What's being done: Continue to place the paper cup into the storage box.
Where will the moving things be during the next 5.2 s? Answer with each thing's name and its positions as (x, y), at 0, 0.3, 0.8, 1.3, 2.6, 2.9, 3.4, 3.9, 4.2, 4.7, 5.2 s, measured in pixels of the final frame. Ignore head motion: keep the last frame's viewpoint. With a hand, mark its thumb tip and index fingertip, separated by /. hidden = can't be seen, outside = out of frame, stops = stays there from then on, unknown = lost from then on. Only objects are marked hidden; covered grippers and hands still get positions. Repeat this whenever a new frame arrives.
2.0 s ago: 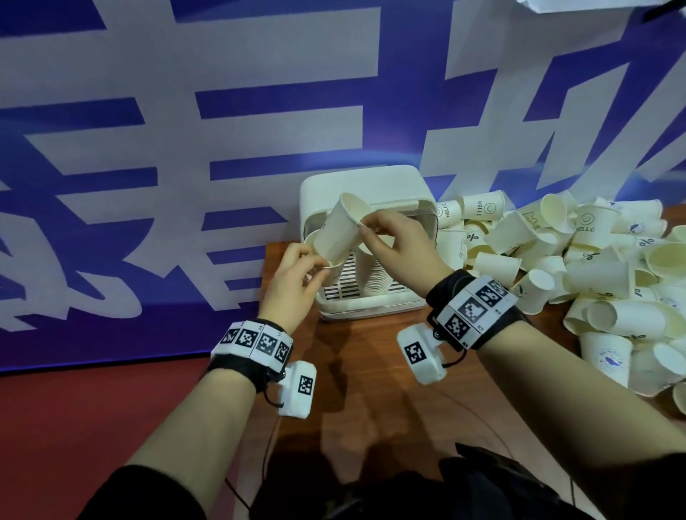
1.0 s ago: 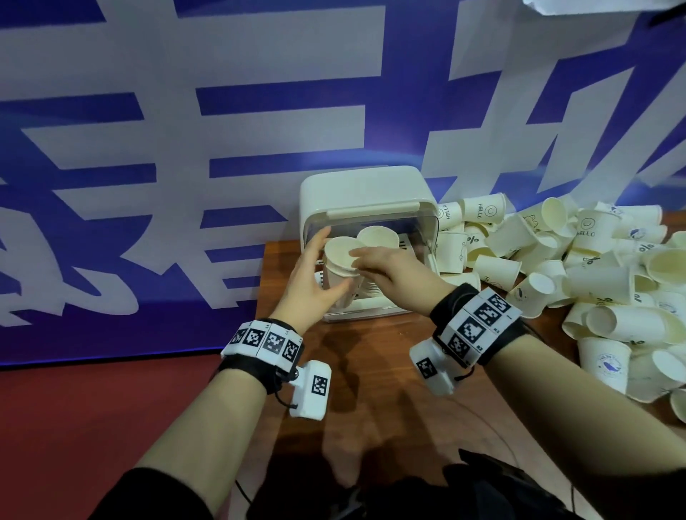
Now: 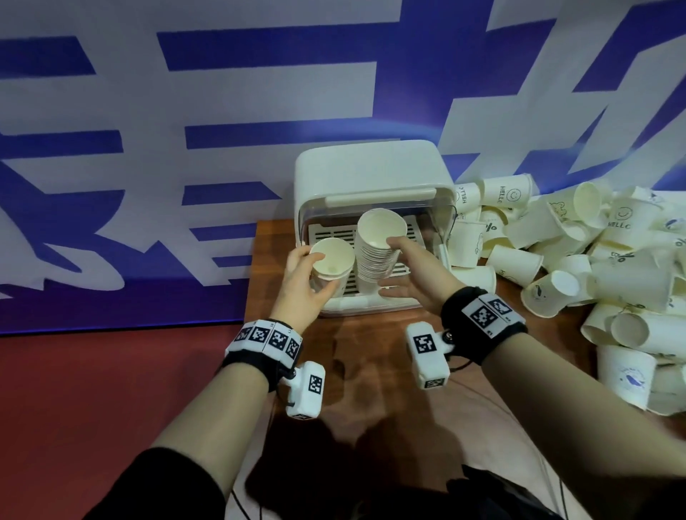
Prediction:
tall stack of paper cups: (376, 248) (372, 244) (373, 244) (381, 246) (384, 258) (381, 256) (376, 253) (377, 247) (368, 234) (353, 227) (347, 227)
white paper cup: hidden hidden hidden (380, 237) (379, 214) (325, 220) (330, 269) (333, 274) stops
left hand: (337, 279)/(325, 253) (336, 285)/(319, 260) (345, 255)/(328, 236) (391, 253)/(365, 213) (381, 220)/(378, 229) (323, 227)/(321, 235) (339, 275)/(337, 282) (369, 243)/(358, 220) (370, 232)/(350, 208) (350, 233)/(338, 202) (344, 233)/(332, 217)
right hand: (384, 242)/(381, 244) (380, 234)/(380, 238) (377, 255)/(384, 226) (374, 272)/(386, 229) (375, 261)/(389, 224) (375, 260)/(392, 224) (372, 269)/(386, 227) (371, 278)/(385, 237) (362, 259)/(375, 223) (348, 244)/(365, 217) (342, 239)/(360, 217)

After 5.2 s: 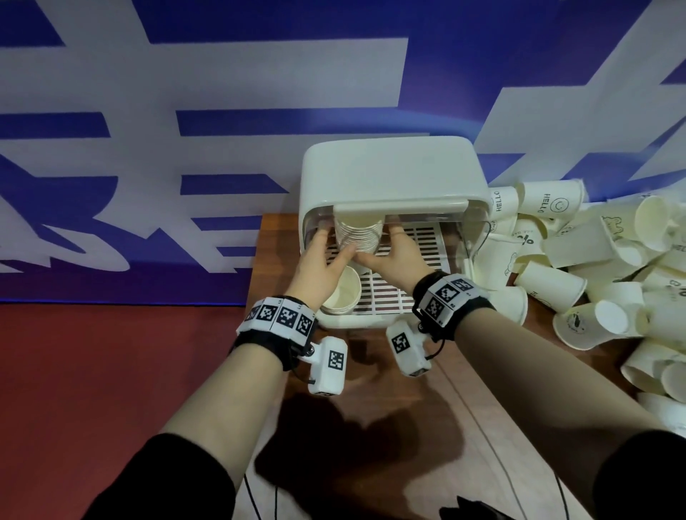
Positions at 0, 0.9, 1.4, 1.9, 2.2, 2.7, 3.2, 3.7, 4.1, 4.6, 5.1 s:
paper cup with percent sign: (665, 316) (665, 316) (665, 316) (665, 316) (665, 316) (683, 317) (626, 280) (519, 284) (405, 273) (321, 260) (333, 279)
paper cup with percent sign: (675, 380) (675, 380) (675, 380) (675, 380) outside (680, 382) (685, 372) (601, 346) (498, 308) (410, 262) (374, 255)
left hand: (355, 244)/(342, 223) (413, 301)/(402, 271) (582, 360)/(571, 331) outside outside outside outside/(659, 304) (590, 319)/(544, 324) (446, 298)/(409, 304) (343, 282)/(294, 249) (351, 298)/(318, 260)
right hand: (352, 250)/(375, 223) (474, 325)/(479, 305) (676, 383)/(674, 378) outside outside outside outside (671, 337)/(674, 347) (545, 302)/(545, 312) (437, 266)/(435, 272) (401, 272)/(397, 273)

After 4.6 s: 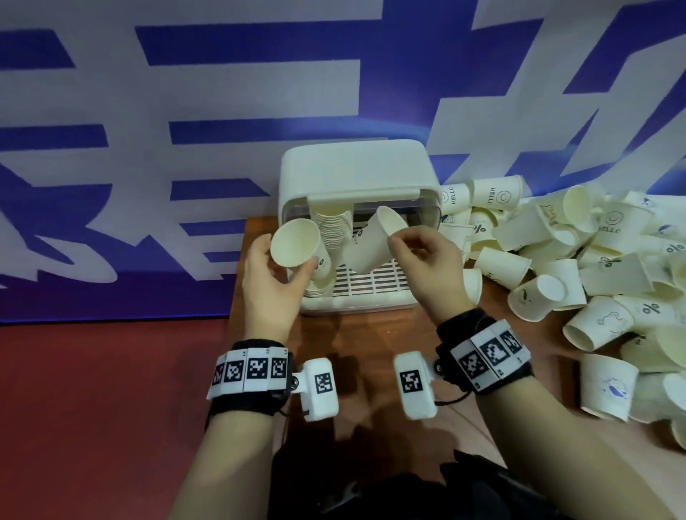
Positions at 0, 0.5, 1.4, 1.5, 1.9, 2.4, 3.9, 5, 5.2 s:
paper cup with percent sign: (300, 248) (312, 268) hidden hidden hidden hidden hidden hidden hidden
paper cup with percent sign: (374, 240) (342, 235) (314, 264) stops
paper cup with blue logo: (608, 386) (608, 386) (608, 386) (608, 386) (608, 386) (608, 386) (614, 390) (467, 347) (412, 334)
paper cup with percent sign: (680, 431) (680, 431) (680, 431) (680, 431) (680, 431) (680, 431) (662, 430) (500, 367) (461, 342)
left hand: (317, 257)/(274, 233) (327, 277)/(297, 247) (296, 269)/(294, 253) (297, 271)/(294, 255) (295, 269)/(291, 251) (406, 296)/(402, 274) (637, 392)/(588, 349) (484, 341)/(442, 309) (422, 329)/(372, 293)
right hand: (394, 238)/(392, 242) (365, 245)/(361, 246) (320, 281)/(324, 279) (320, 282)/(324, 280) (339, 282)/(340, 267) (491, 315)/(489, 311) outside (571, 384)/(571, 381) (514, 351)/(507, 343)

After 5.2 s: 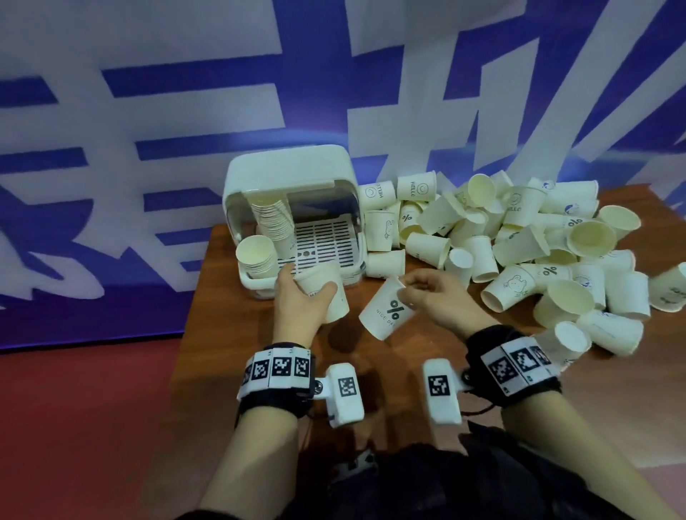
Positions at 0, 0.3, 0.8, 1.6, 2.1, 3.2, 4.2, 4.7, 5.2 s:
paper cup with blue logo: (324, 289) (264, 271) (228, 226) (248, 254) hidden hidden hidden hidden hidden
paper cup with percent sign: (387, 309) (329, 278) (278, 226) (250, 217) (250, 240) (255, 246) stops
paper cup with black print: (563, 303) (563, 303) (563, 303) (563, 303) (563, 303) (563, 303) (563, 303) (548, 303) (549, 303)
left hand: (329, 283)/(292, 260) (269, 270)/(239, 251) (240, 238)/(212, 214) (265, 256)/(246, 237) (226, 251)/(229, 234) (250, 240)/(236, 228) (476, 273)/(467, 263) (516, 289)/(499, 274) (524, 298)/(506, 284)
right hand: (396, 291)/(393, 287) (351, 269)/(344, 258) (298, 226)/(292, 217) (263, 225)/(260, 221) (258, 250)/(256, 249) (300, 256)/(304, 235) (564, 287)/(560, 279) (553, 296)/(554, 291) (555, 293)/(561, 303)

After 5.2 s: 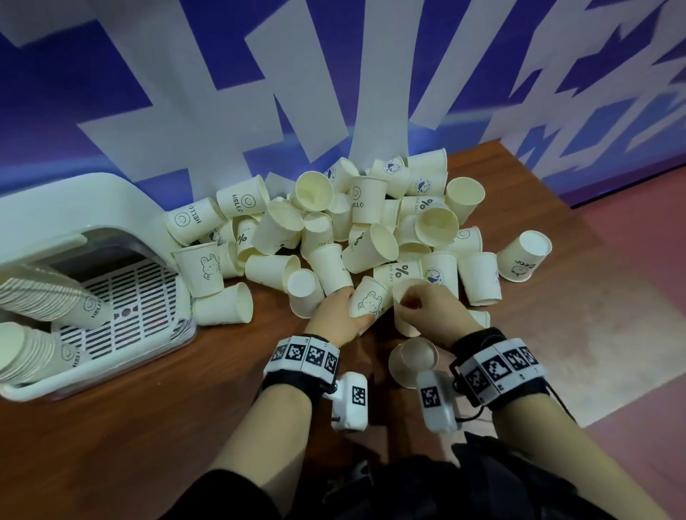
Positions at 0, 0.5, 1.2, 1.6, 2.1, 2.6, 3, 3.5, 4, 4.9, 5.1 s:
paper cup with rabbit drawing: (369, 300) (343, 288) (174, 329) (45, 337) outside outside hidden hidden hidden hidden hidden
paper cup with black print: (407, 306) (391, 290) (218, 329) (109, 360) outside outside outside outside stops
left hand: (373, 316)/(358, 298) (347, 301)/(316, 265) (170, 331)/(141, 285) (41, 348)/outside outside outside outside outside outside (214, 314)/(207, 281) (293, 311)/(288, 283)
right hand: (399, 305)/(407, 315) (382, 290)/(381, 297) (194, 340)/(195, 346) (79, 364)/(88, 362) outside outside outside outside (1, 360)/(3, 302) (361, 319)/(366, 296) (406, 329)/(400, 312)

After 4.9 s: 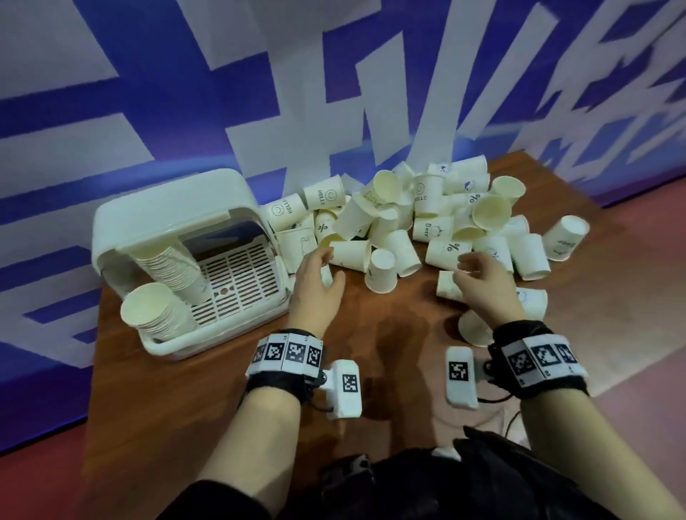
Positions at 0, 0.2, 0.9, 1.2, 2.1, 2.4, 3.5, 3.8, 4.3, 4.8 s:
paper cup with percent sign: (450, 286) (450, 286) (465, 286) (464, 287) (439, 288) (419, 281) (205, 298) (135, 286) (140, 284) (151, 296)
paper cup with blue logo: (532, 302) (527, 303) (510, 306) (510, 306) (508, 268) (478, 267) (267, 324) (222, 318) (212, 320) (156, 257)
left hand: (338, 270)/(330, 246) (395, 271)/(387, 250) (463, 291)/(459, 267) (460, 294)/(459, 267) (442, 301)/(425, 275) (429, 297)/(402, 276) (220, 315)/(186, 291) (152, 310)/(109, 294) (154, 303)/(111, 288) (161, 310)/(125, 293)
right hand: (456, 272)/(455, 257) (490, 281)/(482, 269) (530, 298)/(534, 289) (531, 293)/(527, 285) (539, 254)/(531, 242) (504, 254)/(495, 242) (271, 307)/(258, 299) (221, 297)/(206, 288) (205, 300)/(190, 293) (153, 257)/(149, 234)

